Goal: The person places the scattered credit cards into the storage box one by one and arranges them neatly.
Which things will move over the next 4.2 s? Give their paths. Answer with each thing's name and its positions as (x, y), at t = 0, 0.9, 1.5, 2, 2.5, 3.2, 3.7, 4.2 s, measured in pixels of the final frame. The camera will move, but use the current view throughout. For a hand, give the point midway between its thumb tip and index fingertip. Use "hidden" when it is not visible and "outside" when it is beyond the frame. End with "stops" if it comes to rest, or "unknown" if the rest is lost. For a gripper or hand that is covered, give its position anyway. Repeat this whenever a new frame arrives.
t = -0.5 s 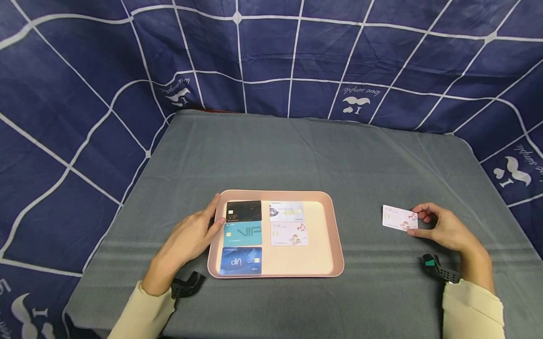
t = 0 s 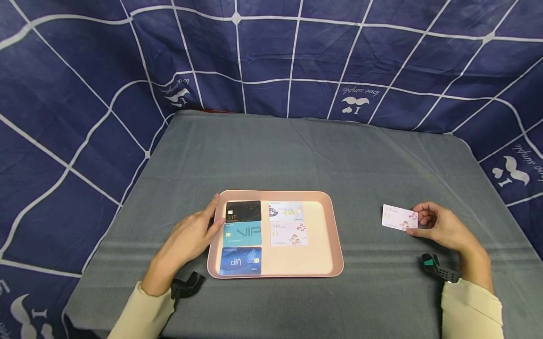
pink floral VIP card: (400, 218) (398, 220) (396, 216) (393, 213) (386, 212) (378, 212) (369, 213) (358, 216)
right hand: (414, 225) (411, 227) (411, 224) (407, 222) (400, 222) (391, 222) (382, 224) (371, 227)

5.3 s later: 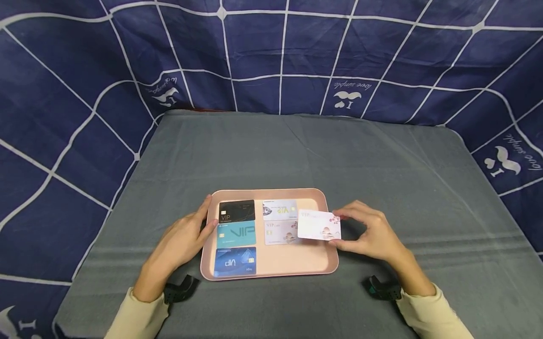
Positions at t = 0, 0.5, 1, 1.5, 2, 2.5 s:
pink floral VIP card: (319, 225) (304, 234) (292, 243) (285, 250) (286, 256) hidden
right hand: (330, 232) (315, 240) (302, 246) (294, 252) (293, 260) unknown

